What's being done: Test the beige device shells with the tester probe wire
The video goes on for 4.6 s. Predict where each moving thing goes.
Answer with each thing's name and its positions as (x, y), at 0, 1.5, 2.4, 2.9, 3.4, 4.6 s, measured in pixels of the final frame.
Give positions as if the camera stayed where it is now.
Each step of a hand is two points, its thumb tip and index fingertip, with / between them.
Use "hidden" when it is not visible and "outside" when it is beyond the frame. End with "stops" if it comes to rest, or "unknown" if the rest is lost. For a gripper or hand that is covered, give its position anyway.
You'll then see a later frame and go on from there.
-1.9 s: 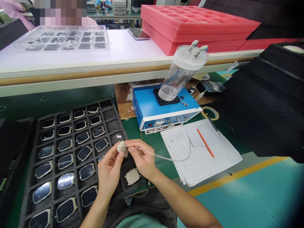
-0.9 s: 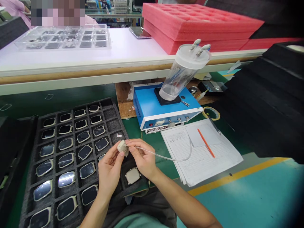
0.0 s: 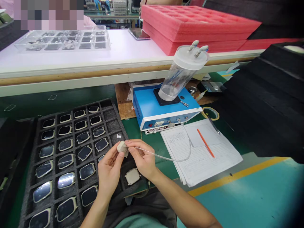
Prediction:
tester probe wire: (175, 160) (173, 169) (181, 207) (181, 207) (181, 207) (166, 168)
beige watch shell: (122, 148) (116, 138) (118, 139) stops
beige watch shell: hidden (125, 154) (123, 159) (121, 161) (119, 164) (120, 152)
left hand: (125, 151)/(121, 142) (110, 137)/(115, 132) (123, 166)/(119, 157) (122, 166)/(121, 159) (116, 166)/(118, 160) (119, 157)/(117, 149)
right hand: (130, 147)/(126, 148) (132, 135)/(127, 131) (136, 161)/(134, 156) (131, 167)/(128, 166) (117, 173)/(126, 159) (132, 149)/(130, 149)

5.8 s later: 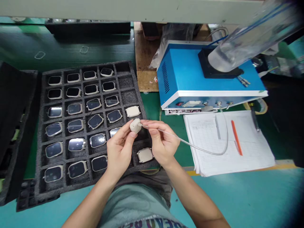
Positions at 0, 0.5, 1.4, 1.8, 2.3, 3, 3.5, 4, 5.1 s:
tester probe wire: (203, 151) (204, 150) (212, 149) (215, 149) stops
right hand: (151, 129)/(147, 127) (150, 128)/(147, 128) (148, 125)/(144, 125) stops

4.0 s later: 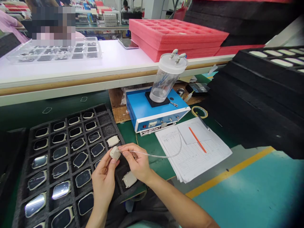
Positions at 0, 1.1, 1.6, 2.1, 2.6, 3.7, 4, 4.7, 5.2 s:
tester probe wire: (164, 157) (164, 157) (164, 158) (164, 157) (165, 159) (184, 166) (180, 167) (165, 173) (162, 170)
beige watch shell: (115, 153) (115, 153) (115, 153) (115, 153) (116, 154) (123, 162) stops
beige watch shell: (98, 164) (98, 164) (98, 164) (98, 164) (98, 164) hidden hidden (107, 171) (111, 169)
left hand: (116, 157)/(113, 148) (117, 157)/(113, 149) (116, 157)/(113, 149) (116, 157)/(113, 149) (117, 158)/(114, 150) (112, 170)/(115, 159) (106, 175)/(108, 168) (109, 169)/(104, 160) (116, 169)/(112, 161)
right hand: (124, 152)/(120, 152) (124, 152)/(119, 152) (124, 152)/(119, 152) (124, 151)/(120, 152) (124, 152)/(120, 154) (143, 149)/(137, 146) (133, 155)/(128, 152) (130, 164)/(127, 163) (128, 164)/(123, 164)

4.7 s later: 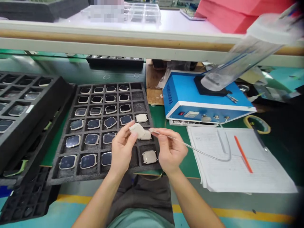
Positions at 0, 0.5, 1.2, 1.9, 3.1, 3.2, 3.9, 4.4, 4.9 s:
tester probe wire: (207, 155) (203, 151) (201, 148) (201, 149) (204, 147) (204, 147) (203, 146) (193, 150) (195, 152)
beige watch shell: (137, 130) (141, 131) (140, 131) (139, 131) (139, 129) (139, 129) (138, 129) (134, 129) (140, 136)
left hand: (138, 131)/(132, 123) (143, 134)/(139, 127) (143, 135)/(138, 125) (142, 134)/(138, 125) (142, 134)/(136, 124) (142, 133)/(136, 123) (142, 133)/(136, 123) (137, 131)/(133, 127) (145, 140)/(138, 135)
right hand: (160, 135)/(158, 132) (157, 134)/(154, 131) (156, 133)/(152, 130) (156, 133)/(153, 130) (155, 129)/(151, 128) (155, 130)/(151, 128) (153, 129)/(149, 128) (146, 133)/(145, 125) (148, 137)/(144, 139)

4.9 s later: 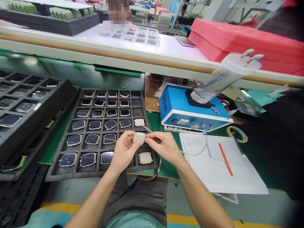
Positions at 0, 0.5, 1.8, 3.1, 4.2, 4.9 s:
tester probe wire: (185, 153) (183, 155) (181, 156) (179, 157) (211, 188) (187, 150)
beige watch shell: (139, 138) (128, 113) (134, 118) (139, 116) (127, 106) (137, 133)
left hand: (144, 141)/(138, 136) (134, 118)/(133, 111) (147, 124)/(143, 121) (145, 115)/(142, 120) (131, 102)/(131, 106) (139, 137)/(138, 130)
right hand: (146, 139)/(142, 141) (154, 137)/(151, 139) (149, 126)/(145, 127) (145, 125)/(143, 126) (196, 197)/(177, 204) (152, 135)/(150, 134)

